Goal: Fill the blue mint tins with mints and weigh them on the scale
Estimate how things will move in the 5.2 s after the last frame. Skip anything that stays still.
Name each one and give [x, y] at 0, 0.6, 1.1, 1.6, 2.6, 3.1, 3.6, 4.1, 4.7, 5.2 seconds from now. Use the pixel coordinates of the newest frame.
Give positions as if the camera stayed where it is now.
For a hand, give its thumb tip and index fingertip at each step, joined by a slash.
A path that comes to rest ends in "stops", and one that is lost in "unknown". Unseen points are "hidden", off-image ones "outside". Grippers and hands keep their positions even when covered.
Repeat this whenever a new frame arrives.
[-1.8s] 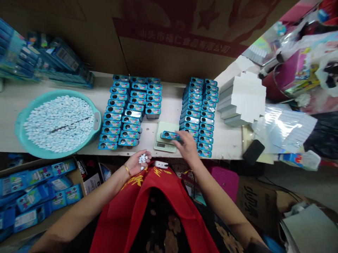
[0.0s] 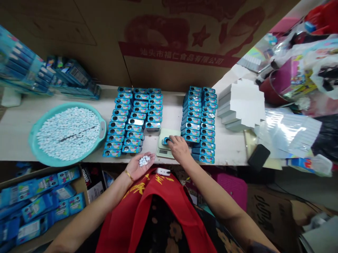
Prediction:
blue mint tin: [169, 141] [171, 142] [171, 142] [171, 142] [171, 142] [171, 142] [171, 142] [170, 142] [152, 132] [152, 132]
blue mint tin: [191, 138] [191, 138] [191, 138] [191, 138] [191, 138] [191, 138] [191, 138] [191, 138] [191, 138] [182, 143]
handful of white mints: [144, 161] [139, 171] [144, 169] [144, 168] [146, 171] [145, 171] [145, 170] [144, 169] [137, 169] [143, 167]
left hand: [146, 155]/[149, 153] [144, 163]/[146, 163] [149, 162]/[153, 162] [149, 161]/[154, 160] [150, 164]/[154, 164] [148, 165]/[153, 164] [148, 165]/[153, 164] [148, 160]/[151, 162] [141, 161]/[142, 162] [145, 160]/[148, 160]
right hand: [171, 145]/[167, 144] [145, 171]/[143, 170] [157, 163]/[154, 162] [172, 143]/[168, 140] [158, 159]/[154, 160] [187, 141]/[185, 138] [187, 143]/[186, 141] [169, 150]/[169, 138] [169, 139]/[169, 133] [185, 147]/[182, 144]

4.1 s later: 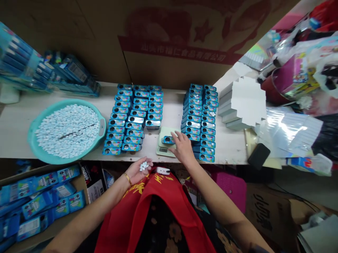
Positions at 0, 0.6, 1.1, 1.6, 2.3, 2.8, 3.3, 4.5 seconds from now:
blue mint tin: [170, 140] [152, 130] stops
blue mint tin: [192, 137] [192, 137] [182, 141] [171, 139] stops
handful of white mints: [144, 167] [137, 167] [143, 164] [144, 167] [145, 169] [149, 165] [147, 166] [151, 160]
left hand: [148, 158]/[151, 160] [141, 159]/[142, 160] [145, 157]/[148, 158] [148, 158]/[151, 159] [151, 161]/[154, 162] [153, 158]/[158, 158] [151, 159]/[156, 158] [155, 153]/[161, 153]
right hand: [170, 148]/[170, 136] [170, 137]/[169, 131] [185, 145]/[182, 142] [151, 169]/[148, 163] [150, 171]/[148, 169] [161, 160]/[158, 159] [175, 144]/[171, 140] [171, 143]/[168, 142]

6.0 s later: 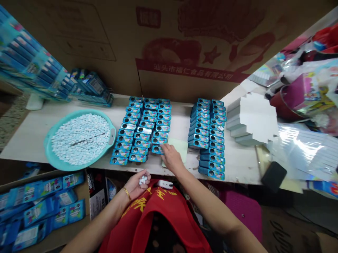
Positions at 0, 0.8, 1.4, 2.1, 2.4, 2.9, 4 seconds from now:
blue mint tin: [198, 144] [187, 151] [181, 154] stops
handful of white mints: [143, 181] [151, 176] [151, 182] [157, 179] [161, 167] [156, 182] [153, 178]
left hand: [147, 170]/[148, 175] [154, 168]/[157, 169] [157, 171]/[159, 173] [162, 171]/[163, 171] [164, 159]/[170, 158] [162, 168]/[170, 169] [158, 170]/[162, 170]
right hand: [162, 154]/[160, 145] [190, 156]/[187, 153] [156, 185]/[152, 181] [164, 180]/[161, 179] [180, 156]/[175, 154] [160, 184]/[154, 179] [195, 161]/[193, 159]

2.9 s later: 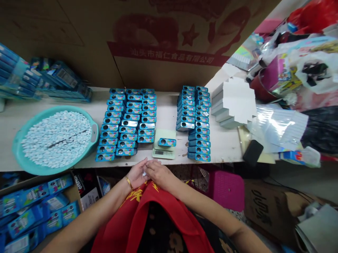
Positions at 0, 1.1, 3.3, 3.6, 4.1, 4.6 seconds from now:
blue mint tin: [185, 125] [185, 125] hidden [164, 142] [176, 139] [176, 139]
handful of white mints: [144, 173] [142, 169] [123, 181] [140, 173] [149, 170] [158, 168]
pale green digital scale: [164, 144] [164, 144] [164, 144] [164, 144] [170, 145] [179, 142]
left hand: [149, 158]/[157, 159] [145, 162]/[150, 161] [123, 172]/[124, 174] [142, 166]/[143, 163] [162, 156]/[160, 155] [160, 163]/[162, 161]
right hand: [148, 174]/[142, 170] [181, 147]/[178, 146] unknown

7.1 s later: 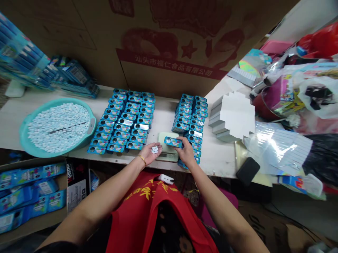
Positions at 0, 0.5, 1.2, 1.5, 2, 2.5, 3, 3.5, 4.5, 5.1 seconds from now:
handful of white mints: [155, 150] [147, 170] [146, 172] [159, 152] [147, 160] [140, 169] [131, 170] [126, 170] [132, 168] [133, 169]
left hand: [156, 144]/[158, 144] [148, 163]/[151, 163] [151, 164]/[152, 165] [160, 147]/[163, 146] [149, 156]/[152, 153] [142, 164]/[146, 161] [134, 165]/[138, 162] [128, 166]/[133, 163] [134, 164]/[138, 160] [135, 164]/[138, 161]
right hand: [176, 146]/[175, 139] [154, 169]/[151, 164] [151, 174]/[148, 169] [166, 148]/[163, 146] [189, 147]/[186, 144] [170, 167]/[171, 157] [173, 158]/[179, 151] [175, 156]/[178, 153] [178, 147]/[175, 143] [171, 145]/[170, 142]

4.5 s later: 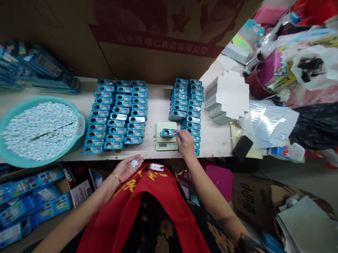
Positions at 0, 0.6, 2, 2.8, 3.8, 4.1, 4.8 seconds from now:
blue mint tin: [169, 133] [169, 133] [171, 133] [130, 148] [139, 144] stops
handful of white mints: [134, 163] [136, 164] [136, 164] [134, 159] [149, 155] [144, 162] hidden
left hand: [136, 158]/[139, 154] [137, 158]/[140, 155] [138, 157]/[140, 157] [136, 154]/[137, 153] [149, 149]/[151, 147] [145, 154]/[148, 154] [154, 153]/[157, 155]
right hand: [179, 136]/[175, 132] [171, 135]/[169, 131] [174, 137]/[176, 125] [138, 153]/[134, 145] [157, 148]/[153, 143] [149, 163]/[145, 161] [153, 164]/[148, 162]

